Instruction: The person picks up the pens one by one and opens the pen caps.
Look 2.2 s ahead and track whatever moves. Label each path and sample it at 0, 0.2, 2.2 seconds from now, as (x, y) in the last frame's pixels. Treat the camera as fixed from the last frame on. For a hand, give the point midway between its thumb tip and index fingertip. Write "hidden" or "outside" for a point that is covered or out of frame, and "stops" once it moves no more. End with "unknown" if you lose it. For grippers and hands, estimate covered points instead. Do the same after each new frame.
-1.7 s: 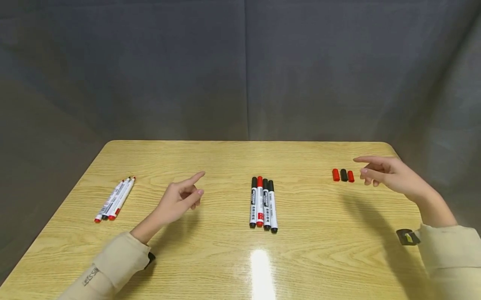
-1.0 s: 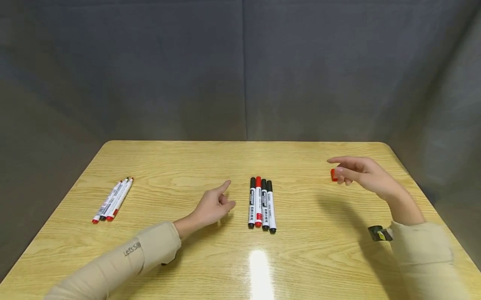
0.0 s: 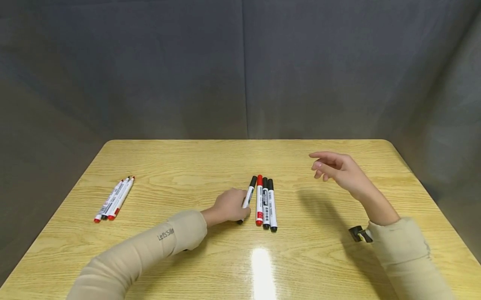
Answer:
white marker with black end: (247, 199) (247, 199) (248, 213)

